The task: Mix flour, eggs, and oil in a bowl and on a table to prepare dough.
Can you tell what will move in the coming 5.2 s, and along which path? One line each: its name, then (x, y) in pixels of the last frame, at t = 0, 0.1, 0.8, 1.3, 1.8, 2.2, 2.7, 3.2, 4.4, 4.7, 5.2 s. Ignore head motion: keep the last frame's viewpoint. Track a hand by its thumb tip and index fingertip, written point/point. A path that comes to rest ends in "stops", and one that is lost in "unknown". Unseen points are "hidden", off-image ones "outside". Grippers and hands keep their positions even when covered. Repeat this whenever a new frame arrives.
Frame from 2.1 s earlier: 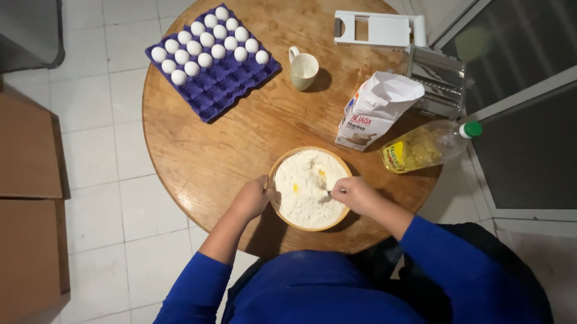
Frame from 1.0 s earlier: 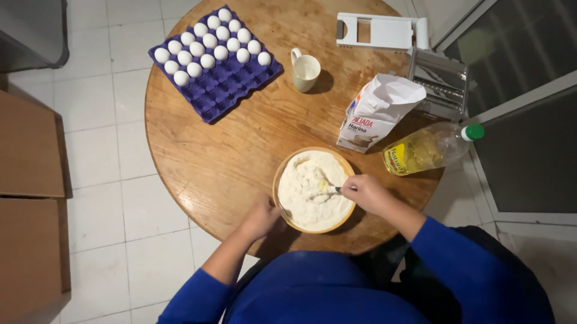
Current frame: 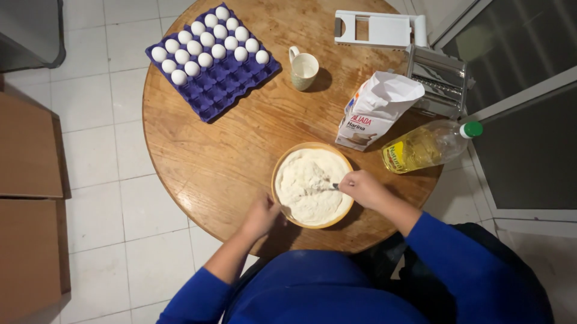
black-handled metal spoon: (333, 186) (336, 180) (327, 189) (344, 174) (336, 185) (343, 182) (342, 176) (337, 187) (335, 192) (336, 184) (338, 178)
left hand: (287, 204)/(280, 205) (281, 211)/(280, 211) (274, 189)/(269, 184) (279, 203)/(272, 200) (272, 176)/(273, 169) (283, 200)/(276, 194) (279, 193)/(274, 182) (277, 194)/(275, 184) (276, 193)/(273, 184) (288, 206)/(285, 204) (279, 197)/(275, 183)
right hand: (339, 189)/(340, 189) (344, 184)/(346, 183) (332, 192)/(337, 196) (347, 178)/(351, 176) (339, 188)/(346, 191) (348, 185)/(349, 187) (344, 181)/(351, 182) (343, 187)/(342, 189) (338, 193)/(343, 197) (345, 187)/(346, 188) (339, 181)/(347, 183)

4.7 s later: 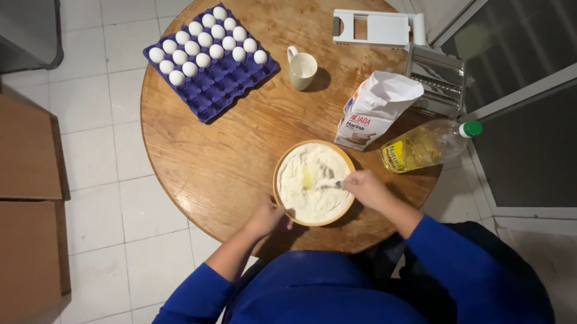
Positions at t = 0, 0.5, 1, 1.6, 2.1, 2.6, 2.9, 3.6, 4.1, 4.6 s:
black-handled metal spoon: (335, 184) (338, 178) (340, 177) (340, 180) (342, 179) (331, 189) (349, 176) (347, 175) (335, 190) (342, 180)
left hand: (287, 206)/(285, 205) (278, 198)/(275, 184) (286, 204)/(279, 196) (279, 191)/(275, 178) (281, 195)/(278, 182) (281, 194)/(276, 180) (281, 196)/(275, 181) (284, 194)/(280, 180) (285, 195)/(280, 182) (277, 192)/(275, 179)
right hand: (345, 188)/(346, 188) (338, 182)/(347, 184) (346, 182)/(351, 179) (340, 184)/(348, 184) (348, 185)/(350, 186) (336, 193)/(343, 197) (351, 182)/(360, 183) (350, 179)/(359, 182) (336, 195)/(340, 198) (344, 185)/(352, 187)

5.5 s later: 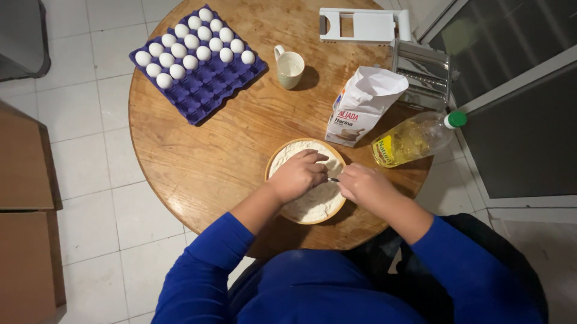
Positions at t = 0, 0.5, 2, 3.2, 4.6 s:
black-handled metal spoon: (331, 179) (336, 180) (342, 179) (371, 166) (369, 162)
left hand: (328, 177)/(325, 177) (323, 175)/(321, 175) (316, 179)/(319, 174) (309, 199)/(288, 164) (315, 198)/(307, 166)
right hand: (338, 185)/(346, 184) (343, 186)/(350, 187) (350, 182)/(345, 182) (377, 183)/(372, 183) (339, 166)/(339, 166)

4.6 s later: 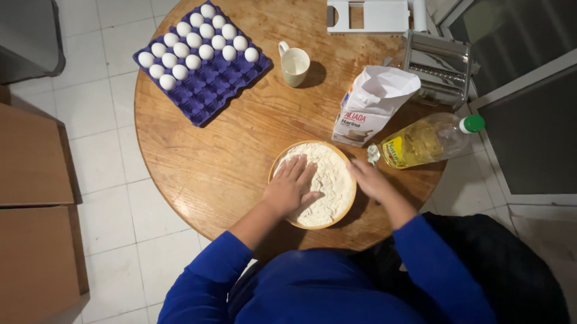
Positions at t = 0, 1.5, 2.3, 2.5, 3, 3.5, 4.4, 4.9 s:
yellow mixing bowl: (312, 184) (312, 184) (312, 184) (316, 183) (318, 154) (321, 144) (312, 146) (306, 148)
white paper flour bag: (371, 105) (345, 76) (352, 64) stops
left hand: (320, 197)/(312, 164) (316, 190)/(305, 159) (317, 189)/(306, 158) (316, 190)/(308, 161) (298, 174)/(266, 153) (314, 187)/(272, 156) (307, 205)/(266, 164) (306, 210)/(268, 171)
right hand: (345, 163)/(346, 163) (337, 97)/(341, 102) (344, 152)/(346, 156) (350, 169)/(350, 174) (357, 164)/(360, 154) (357, 162)/(371, 146) (351, 164)/(356, 142) (345, 167)/(348, 142)

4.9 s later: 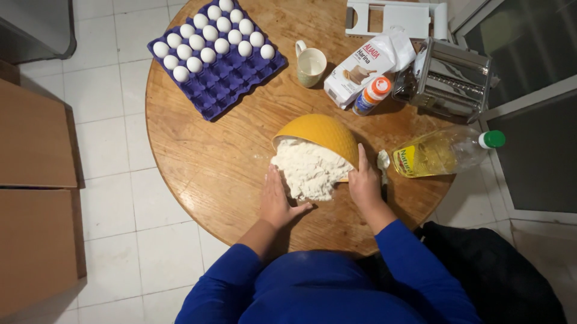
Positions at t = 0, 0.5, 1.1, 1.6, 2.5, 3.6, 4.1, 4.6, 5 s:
yellow mixing bowl: (317, 148) (314, 150) (311, 151) (307, 166) (315, 157) (310, 131) (310, 142) (312, 136) (305, 131)
left hand: (311, 210)/(275, 168) (310, 203)/(268, 160) (281, 162)/(272, 149) (274, 166)/(273, 155) (281, 166)/(273, 143) (272, 136)/(265, 121) (279, 151)/(263, 121) (279, 150)/(263, 119) (275, 150)/(255, 115)
right hand: (353, 170)/(359, 144) (354, 171)/(356, 145) (352, 173)/(352, 152) (353, 182)/(344, 169) (357, 170)/(364, 151) (351, 149)/(361, 131) (301, 173)/(307, 163) (284, 175)/(285, 182) (279, 202)/(286, 177)

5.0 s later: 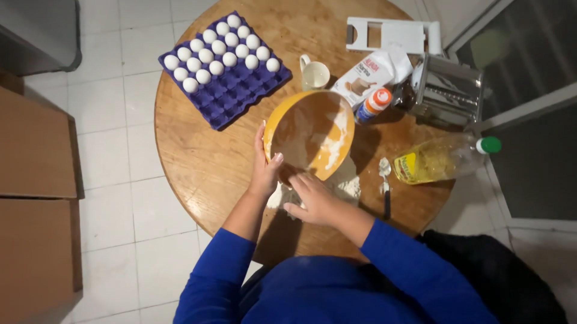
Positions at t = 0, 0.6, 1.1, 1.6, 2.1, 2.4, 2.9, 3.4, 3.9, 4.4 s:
yellow mixing bowl: (308, 138) (310, 151) (310, 147) (316, 144) (318, 143) (320, 136) (328, 146) (297, 140) (300, 145) (311, 141)
left hand: (280, 156)/(260, 124) (288, 166)/(268, 128) (288, 164)/(266, 122) (285, 171)/(267, 123) (302, 184)/(281, 123) (308, 176)/(286, 119) (315, 197)/(309, 132) (278, 156)/(257, 112) (274, 154)/(257, 117) (279, 169)/(260, 121)
right hand: (283, 207)/(289, 183) (303, 194)/(319, 174) (312, 183)/(324, 162) (292, 186)/(302, 192) (282, 213)/(287, 180) (283, 204)/(290, 171) (284, 207)/(290, 174) (303, 177)/(308, 148) (311, 170)/(324, 140) (289, 202)/(301, 191)

